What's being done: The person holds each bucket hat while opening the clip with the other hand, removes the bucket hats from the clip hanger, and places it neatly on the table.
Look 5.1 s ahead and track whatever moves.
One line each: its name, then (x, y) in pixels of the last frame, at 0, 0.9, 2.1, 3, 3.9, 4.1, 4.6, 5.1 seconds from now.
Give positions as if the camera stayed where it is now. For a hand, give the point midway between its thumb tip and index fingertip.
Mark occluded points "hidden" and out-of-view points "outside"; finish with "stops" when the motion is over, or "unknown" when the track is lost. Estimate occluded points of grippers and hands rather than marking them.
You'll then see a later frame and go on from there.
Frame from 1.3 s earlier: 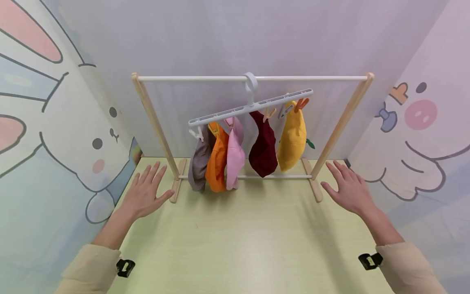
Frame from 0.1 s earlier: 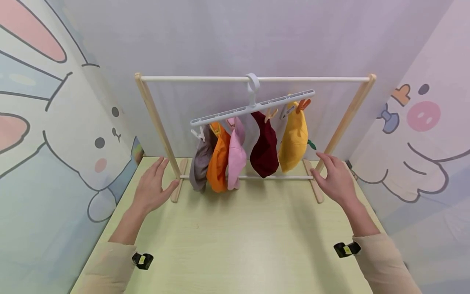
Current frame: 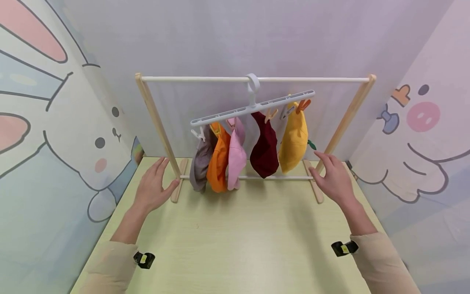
left hand: (170, 170) (178, 170) (187, 167) (193, 161) (196, 159) (197, 159) (196, 162) (195, 165)
right hand: (316, 162) (301, 156) (270, 153) (252, 149) (235, 145) (232, 144) (223, 146) (215, 144)

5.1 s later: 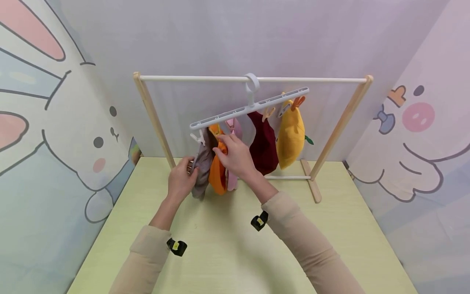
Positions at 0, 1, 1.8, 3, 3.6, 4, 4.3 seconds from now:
gray bucket hat: (203, 165) (205, 175) (208, 185) (208, 188) (207, 189) (205, 193) (203, 197)
left hand: (194, 165) (200, 172) (205, 177) (204, 177) (203, 178) (201, 180) (197, 182)
right hand: (214, 144) (205, 143) stops

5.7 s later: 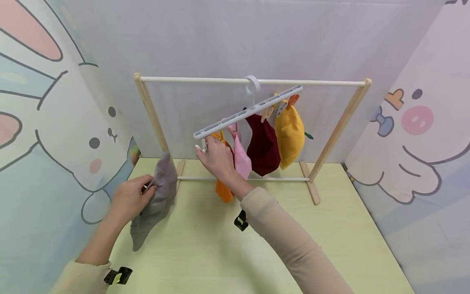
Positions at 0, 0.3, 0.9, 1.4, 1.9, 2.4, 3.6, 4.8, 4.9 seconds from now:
gray bucket hat: (158, 200) (148, 205) (133, 208) (131, 209) (142, 202) (148, 200) (121, 213) (127, 216) (126, 216)
left hand: (150, 189) (140, 191) (124, 193) (121, 195) (131, 195) (138, 199) (148, 211) (153, 215) (152, 215)

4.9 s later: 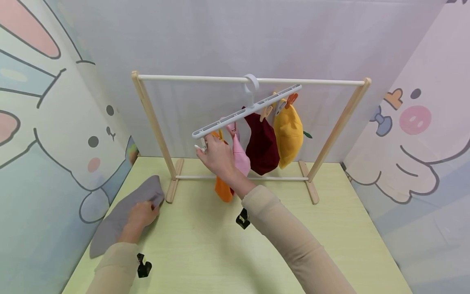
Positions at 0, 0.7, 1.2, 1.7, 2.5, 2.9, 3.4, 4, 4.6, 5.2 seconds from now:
orange bucket hat: (222, 189) (222, 189) (222, 189) (222, 189) (222, 189) (222, 189) (222, 189) (222, 189) (222, 189) (215, 164)
left hand: (150, 214) (145, 218) (145, 217) (146, 217) (145, 216) (150, 205) (165, 192) (185, 177) (202, 160) (210, 157)
right hand: (199, 143) (198, 143) (198, 142) (197, 142) (199, 142) (199, 146) (198, 149) (199, 149) (208, 142) (215, 134)

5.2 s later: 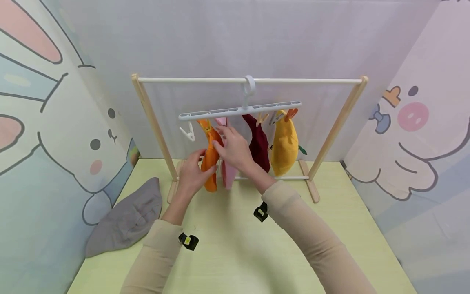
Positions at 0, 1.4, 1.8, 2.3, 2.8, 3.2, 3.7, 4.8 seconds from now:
orange bucket hat: (211, 162) (210, 171) (212, 173) (214, 177) (214, 180) (215, 179) (215, 181) (193, 194)
left hand: (210, 158) (205, 167) (209, 170) (212, 173) (209, 171) (208, 172) (206, 175) (182, 183)

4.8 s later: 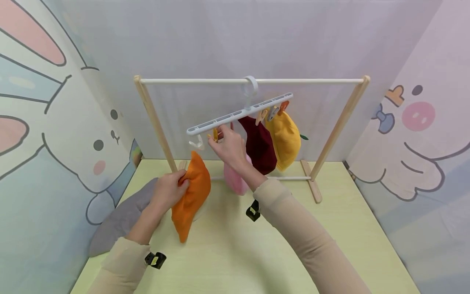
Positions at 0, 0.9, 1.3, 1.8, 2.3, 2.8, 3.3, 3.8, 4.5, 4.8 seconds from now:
orange bucket hat: (192, 194) (165, 203) (165, 204) (184, 207) (195, 213) (187, 211) stops
left hand: (183, 183) (161, 182) (161, 184) (184, 193) (199, 202) (200, 205) (204, 208) (201, 211) (206, 216) (206, 214)

